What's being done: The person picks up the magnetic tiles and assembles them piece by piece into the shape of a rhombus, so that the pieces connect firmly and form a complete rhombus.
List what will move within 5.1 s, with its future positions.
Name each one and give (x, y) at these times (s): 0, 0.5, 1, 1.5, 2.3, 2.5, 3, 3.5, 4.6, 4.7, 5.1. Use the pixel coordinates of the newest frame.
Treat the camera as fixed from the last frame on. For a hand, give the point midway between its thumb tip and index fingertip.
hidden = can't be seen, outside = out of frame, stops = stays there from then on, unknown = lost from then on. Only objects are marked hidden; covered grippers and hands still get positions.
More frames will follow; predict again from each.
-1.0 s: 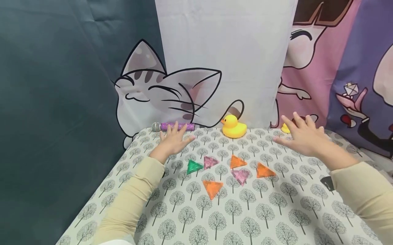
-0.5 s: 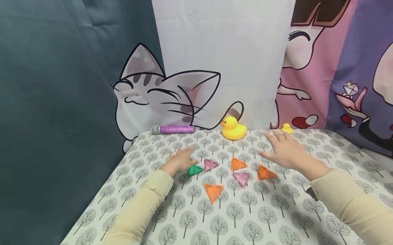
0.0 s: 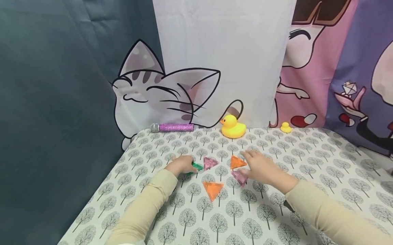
green triangular magnetic tile: (196, 167) (197, 167) (196, 166) (197, 166) (201, 186) (201, 186) (202, 187) (201, 188) (203, 187) stops
pink triangular magnetic tile: (239, 178) (239, 178) (239, 178) (239, 178) (239, 178) (239, 178) (239, 178) (237, 171) (213, 185) (211, 187) (211, 188)
left hand: (195, 166) (195, 168) (195, 169) (196, 167) (200, 180) (202, 180) (207, 178) stops
right hand: (240, 161) (222, 179) (218, 192) (220, 193) (219, 193) (220, 192) (236, 179) (242, 176) (216, 190) (214, 190) (214, 188)

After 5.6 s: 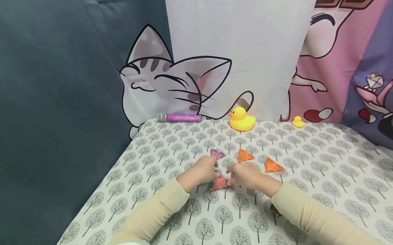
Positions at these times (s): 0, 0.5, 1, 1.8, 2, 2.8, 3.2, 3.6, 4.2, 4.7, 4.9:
green triangular magnetic tile: (211, 184) (208, 180) hidden hidden hidden (191, 158) stops
pink triangular magnetic tile: (219, 184) (217, 180) (205, 170) (198, 163) stops
pink triangular magnetic tile: (217, 154) (217, 154) (217, 154) (217, 154) (217, 154) (220, 156) (220, 156) (219, 159) (226, 167) (231, 172) (230, 173)
orange triangular magnetic tile: (272, 166) (272, 166) (272, 166) (272, 166) (270, 165) (271, 165) (271, 165) (268, 164) (259, 165) (245, 173) (238, 174)
left hand: (219, 173) (215, 174) (202, 163) (196, 154) (202, 151) (216, 156) (216, 156) (216, 156) (221, 165) (228, 172) (227, 172)
right hand: (228, 180) (237, 175) (250, 168) (265, 166) (266, 165) (273, 170) (271, 172) (270, 171) (259, 163) (247, 172) (241, 173)

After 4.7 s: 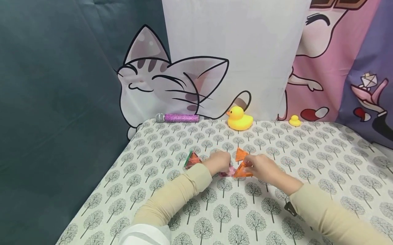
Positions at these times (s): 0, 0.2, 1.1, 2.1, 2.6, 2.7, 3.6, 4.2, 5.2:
orange triangular magnetic tile: (243, 171) (237, 173) stops
orange triangular magnetic tile: (241, 154) (241, 154) (241, 154) (241, 154) (240, 155) (240, 155) (240, 153) (250, 160) (240, 166)
right hand: (245, 171) (239, 172) (238, 173) (246, 166) (243, 162) (242, 161) (244, 158) (255, 160) (244, 166)

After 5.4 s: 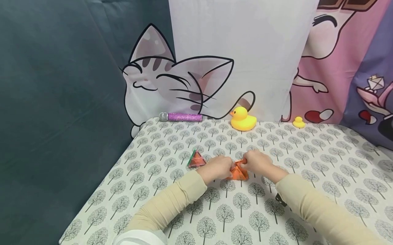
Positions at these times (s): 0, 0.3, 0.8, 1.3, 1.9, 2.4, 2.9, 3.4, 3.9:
orange triangular magnetic tile: hidden hidden hidden hidden hidden hidden (215, 163) (226, 168) (227, 169)
pink triangular magnetic tile: (198, 161) (198, 161) (198, 161) (199, 162) (200, 163) (203, 165) (212, 169) (221, 174) (224, 176)
left hand: (230, 177) (228, 174) (230, 172) (220, 156) (202, 155) (204, 163) (215, 164) (225, 167) (228, 169)
right hand: (245, 167) (243, 169) (245, 170) (239, 170) (236, 175) (241, 173) stops

